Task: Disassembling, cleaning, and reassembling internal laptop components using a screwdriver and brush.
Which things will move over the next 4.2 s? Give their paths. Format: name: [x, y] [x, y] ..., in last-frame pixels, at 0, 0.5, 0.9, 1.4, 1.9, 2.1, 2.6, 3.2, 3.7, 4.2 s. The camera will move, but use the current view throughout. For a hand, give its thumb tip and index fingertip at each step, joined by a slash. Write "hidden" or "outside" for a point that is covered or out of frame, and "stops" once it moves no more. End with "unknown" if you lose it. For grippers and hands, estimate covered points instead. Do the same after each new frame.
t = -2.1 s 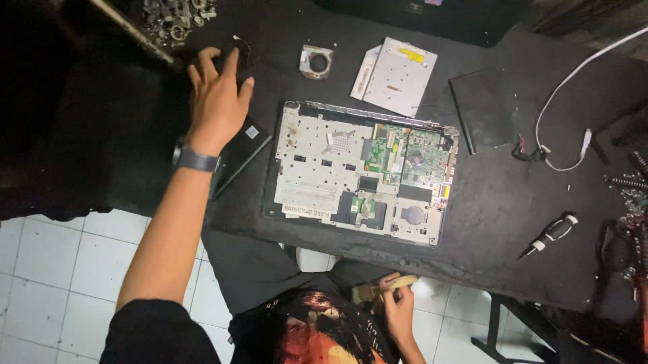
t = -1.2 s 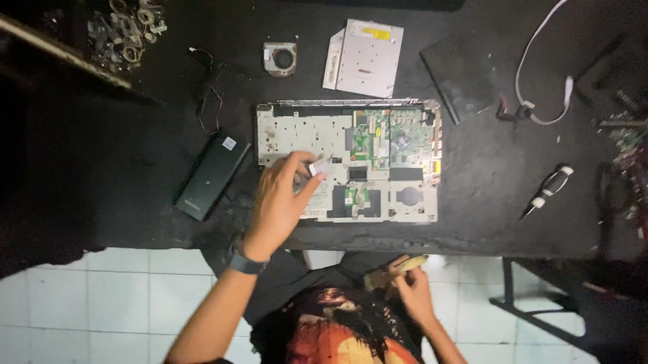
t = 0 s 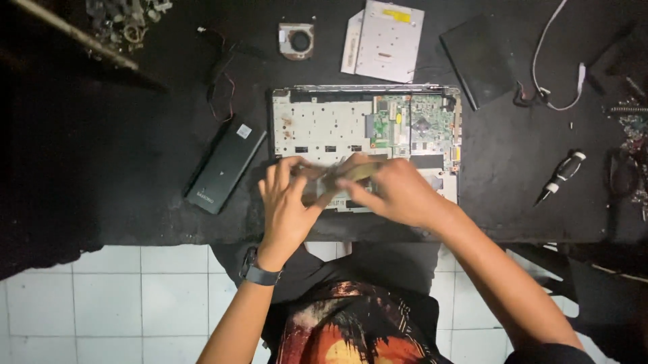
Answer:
wooden-handled paintbrush: [356, 173] [375, 159] [430, 202] [398, 191] [389, 173] [389, 171] [371, 177] [438, 235] [405, 268] [407, 269]
small square metal heatsink plate: [322, 186] [332, 177] [338, 183] [343, 184] [349, 177] [350, 174] [338, 183] [350, 173] [290, 68] [260, 37]
left hand: [333, 192]/[317, 181] [338, 193]/[319, 183] [343, 190]/[337, 179] [351, 197]/[353, 168] [356, 192]/[339, 158] [356, 192]/[337, 159] [357, 191]/[334, 157] [355, 184]/[347, 170] [295, 56]/[297, 51] [246, 85]/[246, 72]
right hand: [349, 179]/[362, 180] [356, 176]/[360, 174] [421, 197]/[419, 193] [389, 191]/[392, 188] [374, 181]/[380, 180] [374, 180]/[381, 179] [367, 178]/[366, 178] [431, 235]/[424, 243] [404, 261]/[400, 267] [407, 261]/[402, 269]

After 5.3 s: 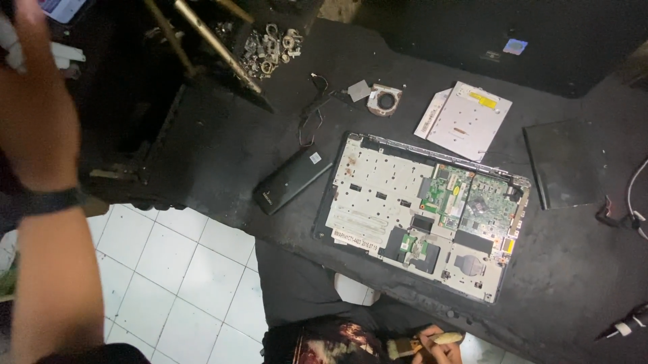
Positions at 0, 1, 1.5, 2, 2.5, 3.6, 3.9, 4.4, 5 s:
right hand: [429, 333]/[421, 335] [430, 332]/[422, 331] [423, 331]/[416, 342] [424, 324]/[412, 344] [426, 314]/[416, 342] [429, 315]/[414, 346] [429, 316]/[414, 345] [426, 313]/[413, 349] [430, 319]/[414, 349]

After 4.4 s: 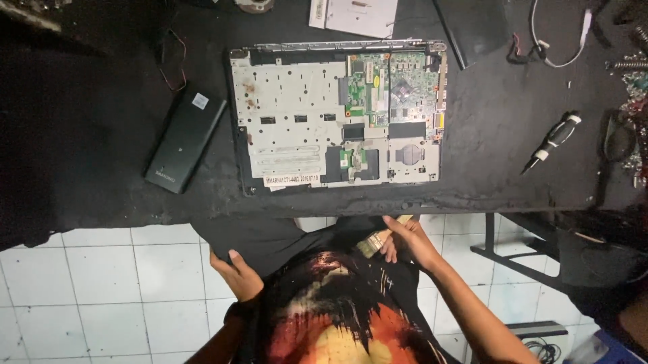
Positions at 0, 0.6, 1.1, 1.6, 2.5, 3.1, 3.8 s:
wooden-handled paintbrush: [384, 236] [390, 235] [385, 231] [390, 233] [390, 237] [494, 145] [486, 123]
black and white screwdriver: [552, 143] [552, 143] [552, 143] [552, 143] [552, 143] [552, 143] [563, 131]
right hand: [384, 218]/[382, 253] [389, 223]/[384, 254] [383, 219]/[384, 254] [390, 221]/[385, 254] [388, 229]/[381, 248] [498, 134]/[504, 163] [575, 127]/[624, 93]

